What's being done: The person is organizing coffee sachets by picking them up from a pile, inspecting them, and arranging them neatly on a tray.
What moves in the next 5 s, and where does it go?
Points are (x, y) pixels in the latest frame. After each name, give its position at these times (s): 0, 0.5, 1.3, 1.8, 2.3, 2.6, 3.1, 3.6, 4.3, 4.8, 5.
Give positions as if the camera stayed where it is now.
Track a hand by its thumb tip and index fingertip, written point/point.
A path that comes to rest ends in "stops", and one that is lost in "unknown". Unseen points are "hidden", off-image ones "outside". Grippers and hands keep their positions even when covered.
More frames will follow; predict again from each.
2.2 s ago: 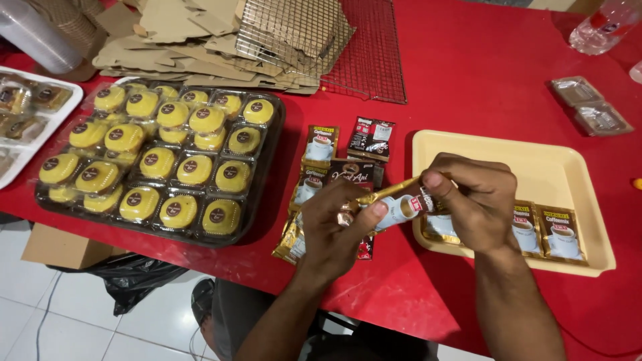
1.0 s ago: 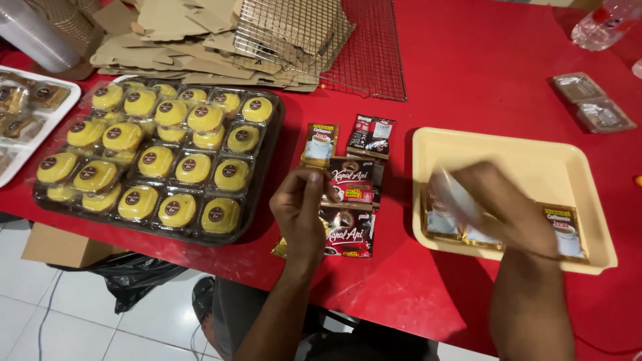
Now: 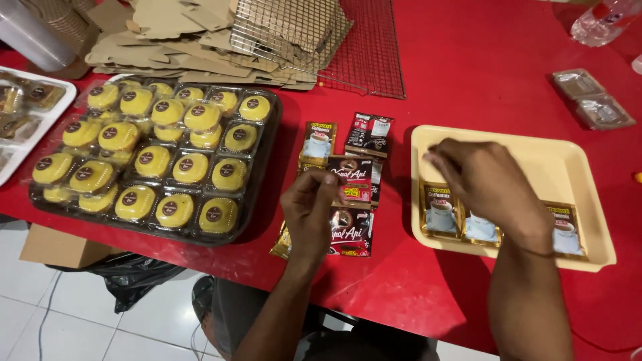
gold Coffeemix sachet: (415, 211) (393, 167) (414, 214) (407, 219) (409, 219) (437, 215) (375, 197) (349, 178) (351, 163) (366, 218) (385, 187)
left hand: (332, 178)/(340, 190) (385, 189)/(375, 160) (414, 205)/(403, 220) (424, 217)/(396, 246) (406, 232)/(404, 247) (372, 206)/(389, 229) (352, 160)/(409, 162) (325, 149)/(380, 129) (321, 131)/(379, 119) (384, 218)/(410, 213) (385, 196)/(390, 182)
right hand: (428, 157)/(442, 168) (404, 168)/(413, 187) (413, 173)/(427, 200) (405, 174)/(423, 199) (416, 179)/(433, 193) (460, 168)/(460, 196) (411, 199)/(428, 136) (334, 212)/(354, 144) (322, 228)/(337, 143) (380, 196)/(385, 201) (403, 169)/(408, 177)

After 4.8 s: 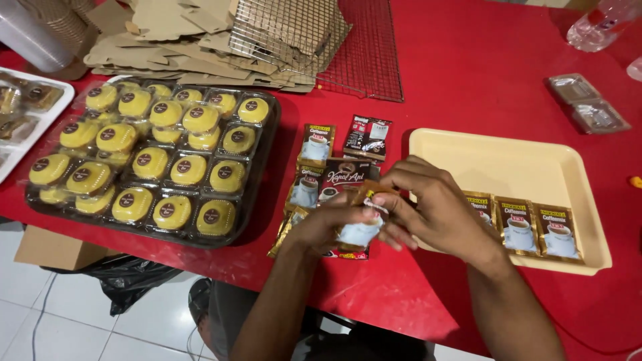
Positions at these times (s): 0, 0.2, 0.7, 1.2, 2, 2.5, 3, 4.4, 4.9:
gold Coffeemix sachet: (363, 218) (382, 187) (382, 198) (381, 198) (438, 159) (443, 288) hidden (424, 194) (438, 207)
left hand: (381, 217)/(406, 212) (381, 195)/(387, 182) (366, 193)/(368, 184) (366, 195)/(367, 182) (313, 178)/(320, 172) (313, 177)/(322, 172) (319, 181)/(325, 178) (416, 200)/(412, 203) (433, 214)/(424, 218)
right hand: (376, 195)/(381, 201) (400, 169)/(404, 177) (399, 169)/(416, 197) (400, 164)/(419, 198) (451, 164)/(451, 166) (474, 213)/(460, 221) (433, 148)/(454, 165) (437, 168)/(433, 179) (470, 179)/(454, 203)

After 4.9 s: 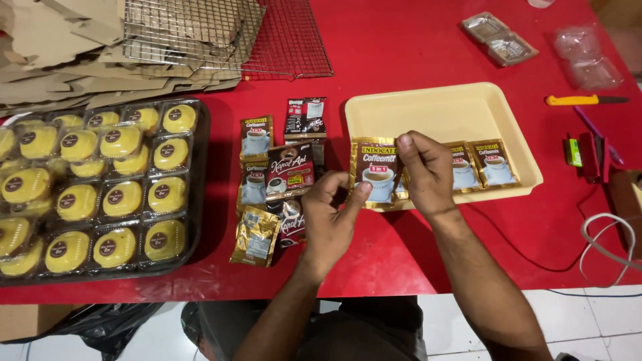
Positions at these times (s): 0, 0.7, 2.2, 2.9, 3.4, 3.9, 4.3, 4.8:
gold Coffeemix sachet: (377, 172) (376, 171) (371, 161) (344, 176) (339, 175) (342, 182) (330, 177) (361, 188)
left hand: (370, 181)/(364, 186) (365, 180)/(361, 181) (358, 167)/(356, 171) (307, 151)/(360, 135) (306, 156)/(355, 136) (321, 161)/(357, 144) (301, 162)/(344, 148) (346, 172)/(339, 144)
right hand: (402, 137)/(394, 164) (408, 147)/(402, 169) (387, 167)/(386, 179) (383, 231)/(427, 193) (327, 232)/(328, 177) (321, 235)/(327, 174) (335, 234)/(328, 193) (374, 201)/(377, 180)

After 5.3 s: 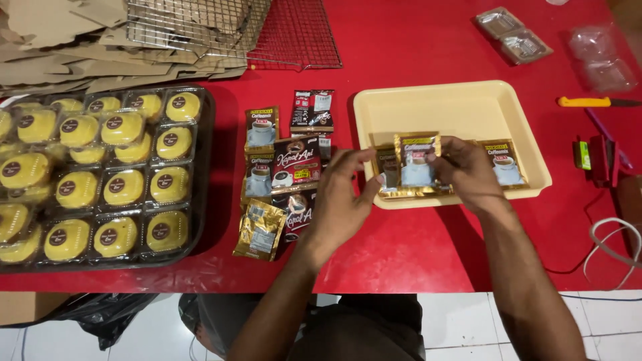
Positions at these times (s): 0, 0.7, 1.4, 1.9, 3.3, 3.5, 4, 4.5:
gold Coffeemix sachet: (417, 163) (392, 171) stops
gold Coffeemix sachet: (260, 230) (260, 230) (260, 230) (260, 230) (235, 273) (255, 275) (254, 258) (238, 263)
strip of gold Coffeemix sachets: (260, 152) (260, 152) (260, 152) (260, 152) (245, 168) (238, 174) (236, 175) (228, 175)
left hand: (376, 179)/(373, 153) (389, 204)/(384, 176) (380, 196)/(377, 197) (383, 197)/(380, 195) (192, 342)/(191, 260) (231, 261)/(241, 235) (246, 267)/(231, 273) (209, 260)/(201, 264)
right hand: (425, 159)/(424, 151) (404, 171)/(404, 158) (391, 191)/(382, 164) (406, 180)/(396, 153) (254, 221)/(242, 235) (241, 236)/(239, 245) (234, 247)/(211, 244) (220, 242)/(226, 236)

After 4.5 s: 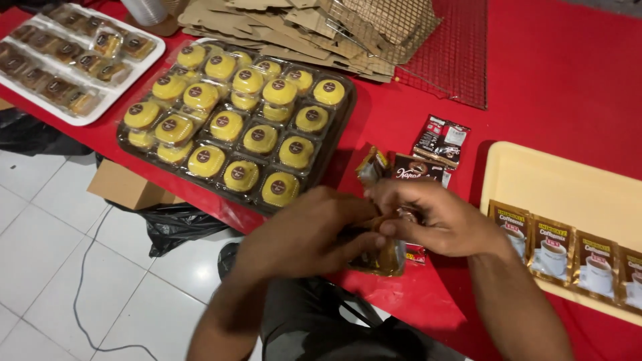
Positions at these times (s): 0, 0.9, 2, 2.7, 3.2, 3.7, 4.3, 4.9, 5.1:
gold Coffeemix sachet: (376, 253) (372, 227) (379, 238) (375, 230) (382, 237) (381, 223) (377, 221) (351, 227) (356, 229)
strip of gold Coffeemix sachets: (373, 170) (399, 158) (378, 171) (368, 173) (371, 183) (373, 183) (375, 186) (376, 176) (376, 175)
left hand: (386, 242)/(368, 241) (378, 213)/(375, 216) (401, 221)/(390, 229) (400, 209)/(395, 218) (396, 227)/(388, 227) (400, 232)/(395, 223) (391, 236)/(385, 224) (362, 213)/(360, 208) (361, 209)/(362, 207)
right hand: (378, 229)/(382, 225) (390, 201)/(384, 213) (396, 208)/(392, 223) (400, 201)/(394, 210) (396, 240)/(386, 226) (395, 230)/(394, 230) (397, 225)/(405, 229) (393, 193)/(392, 167) (401, 212)/(403, 186)

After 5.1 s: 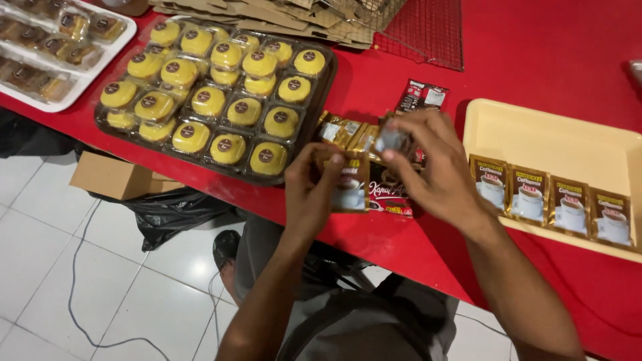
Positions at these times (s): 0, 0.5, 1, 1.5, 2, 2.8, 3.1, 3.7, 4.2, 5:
gold Coffeemix sachet: (344, 183) (382, 219) (391, 180) (403, 200) (407, 171) (413, 141) (418, 145) (418, 146) (424, 147) (439, 143)
smartphone: hidden hidden hidden hidden hidden hidden (250, 214) (228, 211) (238, 217) (245, 218)
left hand: (347, 155)/(348, 155) (384, 218)/(370, 194) (288, 248)/(287, 251) (289, 197)/(289, 191) (295, 178)/(291, 169) (263, 201)/(257, 184) (246, 215)/(240, 195) (231, 206)/(213, 202) (247, 214)/(238, 199) (247, 223)/(249, 203)
right hand: (385, 157)/(386, 130) (391, 204)/(390, 207) (402, 198)/(410, 193) (409, 188)/(417, 201) (412, 159)/(411, 166) (421, 128)/(416, 135) (430, 135)/(417, 135) (429, 136)/(418, 138) (435, 137)/(434, 146) (452, 130)/(447, 135)

